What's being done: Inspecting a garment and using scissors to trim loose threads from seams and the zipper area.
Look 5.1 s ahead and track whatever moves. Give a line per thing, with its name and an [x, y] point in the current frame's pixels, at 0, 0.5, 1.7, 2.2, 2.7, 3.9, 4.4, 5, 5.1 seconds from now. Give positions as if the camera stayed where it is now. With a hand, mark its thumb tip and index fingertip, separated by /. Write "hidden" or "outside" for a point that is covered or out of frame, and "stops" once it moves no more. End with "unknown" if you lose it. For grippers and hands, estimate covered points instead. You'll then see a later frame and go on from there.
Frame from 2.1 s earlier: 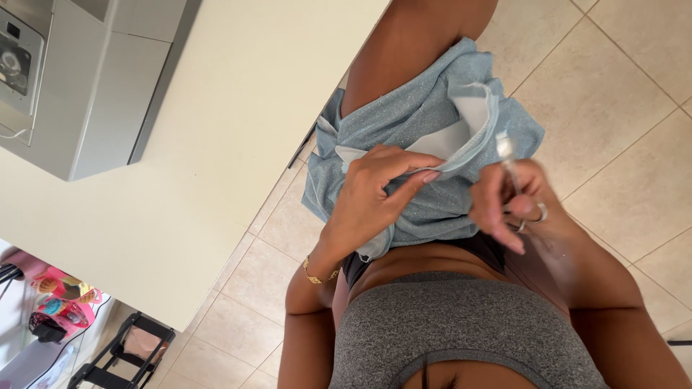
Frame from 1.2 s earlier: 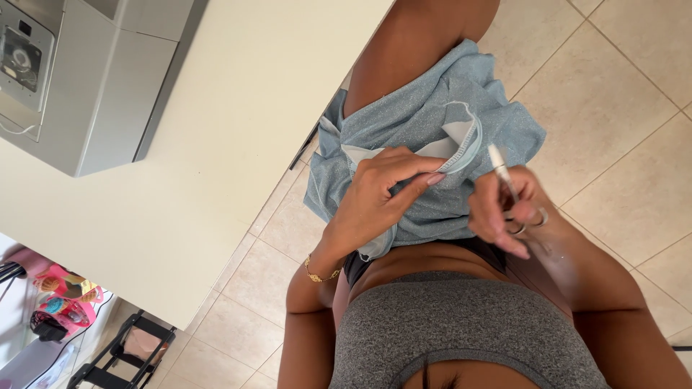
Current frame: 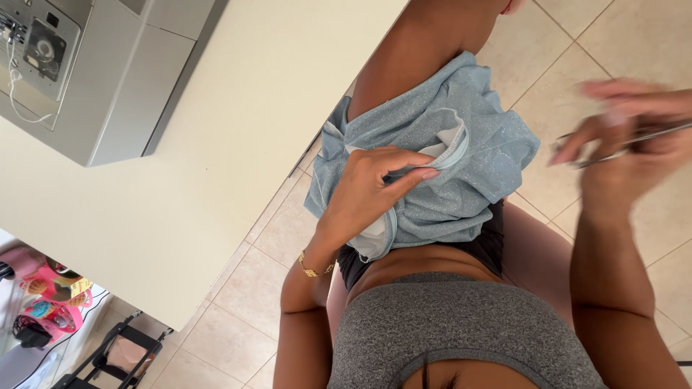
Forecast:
light blue sparkly garment with white lining: [424, 149] [411, 156] [411, 156] [411, 156] [411, 159] [409, 150] stops
small metal scissors with striped ribbon: [625, 145] [519, 286] hidden [203, 173] stops
left hand: [433, 173]/[437, 168] [427, 264]/[435, 226] [317, 241]/[316, 244] [189, 178]/[196, 160] [373, 163]/[368, 154] [372, 221]/[381, 220] [379, 228]/[384, 225] [396, 246]/[396, 232] [397, 249]/[397, 232]
right hand: [630, 109]/[609, 114] [456, 250]/[451, 237] [307, 230]/[266, 235] [414, 130]/[408, 102] [447, 181]/[442, 177] [387, 207]/[384, 194] [414, 216]/[408, 201] [401, 205]/[400, 199] [404, 198]/[404, 196]

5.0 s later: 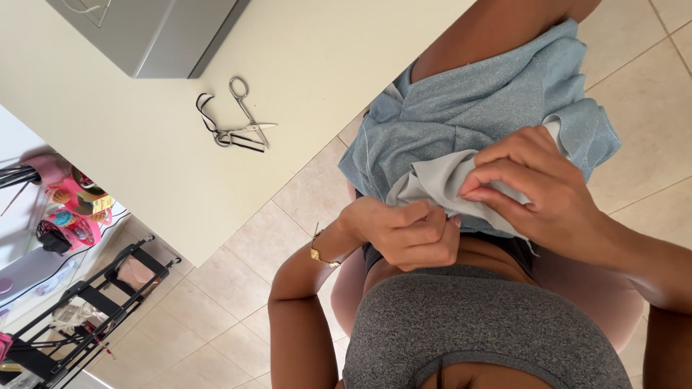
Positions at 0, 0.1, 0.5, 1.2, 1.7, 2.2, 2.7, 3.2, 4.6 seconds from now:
light blue sparkly garment with white lining: [476, 135] [478, 135] [478, 135] [422, 182] [422, 182] [438, 160] [470, 127] stops
small metal scissors with striped ribbon: [250, 123] [250, 123] [250, 123] [250, 123] [277, 163] [559, 158] [509, 174] [464, 199] [468, 211]
left hand: [451, 239]/[452, 224] [452, 243]/[453, 224] [453, 232]/[454, 186] [168, 288]/[168, 300] [290, 236]/[291, 224] [407, 162]/[400, 146] [432, 143]/[431, 142] [428, 174]/[423, 175] [431, 186]/[419, 201]
right hand: [463, 196]/[465, 189] [471, 190]/[471, 187] [470, 206]/[476, 193] [292, 180]/[223, 120] [282, 166]/[277, 170] [581, 129]/[603, 83] [503, 154]/[500, 136] [453, 193]/[458, 168] [455, 208]/[460, 179]

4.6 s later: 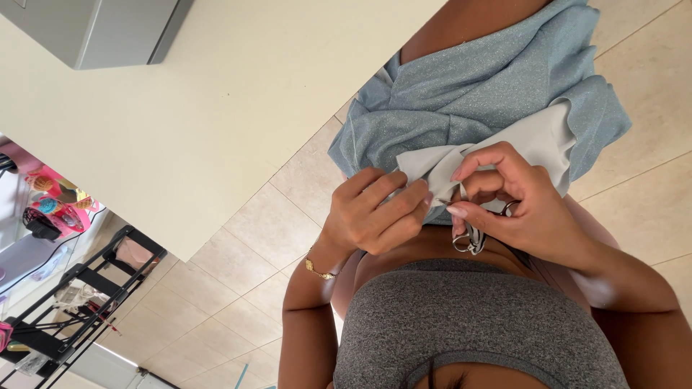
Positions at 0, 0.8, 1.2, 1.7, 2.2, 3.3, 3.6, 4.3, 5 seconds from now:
light blue sparkly garment with white lining: [476, 121] [475, 122] [476, 123] [493, 132] [492, 140] [541, 163] [511, 152] [500, 127] [499, 126]
small metal scissors with striped ribbon: [467, 216] [529, 199] [523, 200] [629, 198] outside outside stops
left hand: [426, 190]/[413, 206] [427, 199]/[414, 215] [419, 198]/[404, 221] [414, 155]/[419, 160] [409, 155]/[408, 159] [452, 252]/[451, 250] [420, 197]/[421, 197] [427, 158]/[424, 157] [444, 151]/[442, 147]
right hand: [453, 211]/[459, 179] [474, 208]/[477, 180] [474, 192]/[473, 188] [614, 146]/[625, 125] outside outside/[681, 259] [624, 148]/[637, 139] [653, 88]/[673, 83] [652, 88]/[678, 80]

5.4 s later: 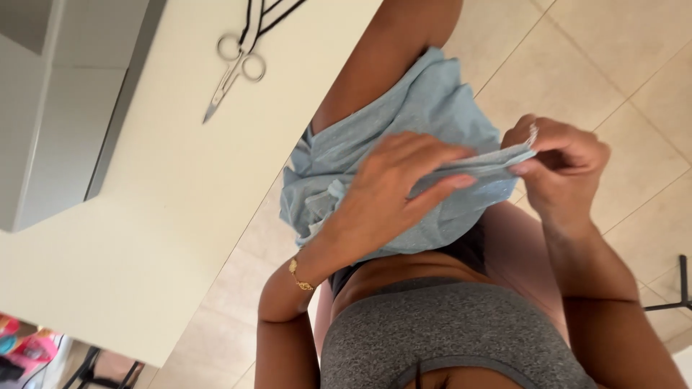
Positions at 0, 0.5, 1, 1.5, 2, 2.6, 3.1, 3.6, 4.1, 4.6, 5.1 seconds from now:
light blue sparkly garment with white lining: [405, 146] [410, 141] [410, 143] [414, 144] [417, 143] [417, 145] [413, 147] [414, 147] [419, 149] stops
left hand: [464, 181]/[462, 156] [488, 177]/[483, 174] [489, 185]/[483, 179] [487, 194]/[478, 190] [486, 198]/[483, 174] [491, 197]/[483, 164] [483, 200]/[478, 195] [484, 211]/[478, 201] [478, 218]/[481, 209] [472, 211]/[474, 207] [466, 217]/[458, 213]
right hand: [514, 161]/[516, 152] [503, 168]/[510, 164] [505, 170]/[511, 172] [503, 178]/[516, 187] [505, 173]/[516, 185] [502, 181]/[503, 182] [501, 188]/[504, 182] [501, 192]/[504, 196] [500, 193]/[490, 196] [502, 190]/[488, 185] [514, 185]/[508, 191]

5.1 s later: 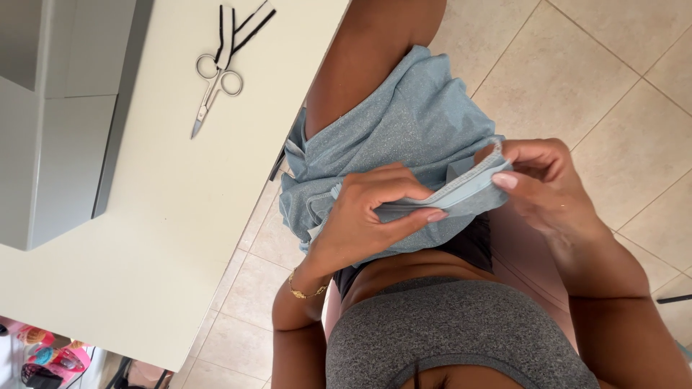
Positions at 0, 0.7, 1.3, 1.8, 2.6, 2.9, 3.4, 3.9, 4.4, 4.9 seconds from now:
light blue sparkly garment with white lining: [396, 149] [392, 156] [391, 157] [397, 165] [386, 168] [387, 167] [381, 185] [382, 182] [381, 189] [381, 189]
small metal scissors with striped ribbon: [212, 91] [212, 91] [212, 91] [212, 91] [212, 91] [212, 91] [212, 91] [212, 91] [212, 91] [217, 74]
left hand: [443, 214]/[436, 210] [441, 216]/[437, 207] [436, 218]/[432, 209] [395, 229]/[384, 225] [380, 231]/[377, 218] [364, 230]/[366, 202] [365, 207]/[375, 189] [382, 245]/[376, 222] [268, 192]/[255, 164] [234, 78]/[235, 34]
right hand: [495, 179]/[491, 185] [508, 175]/[519, 188] [513, 175]/[521, 186] [593, 157]/[589, 156] [608, 139]/[606, 147] [594, 133]/[582, 141] [444, 191]/[434, 146] [423, 220]/[423, 205] [402, 68]/[384, 38] outside

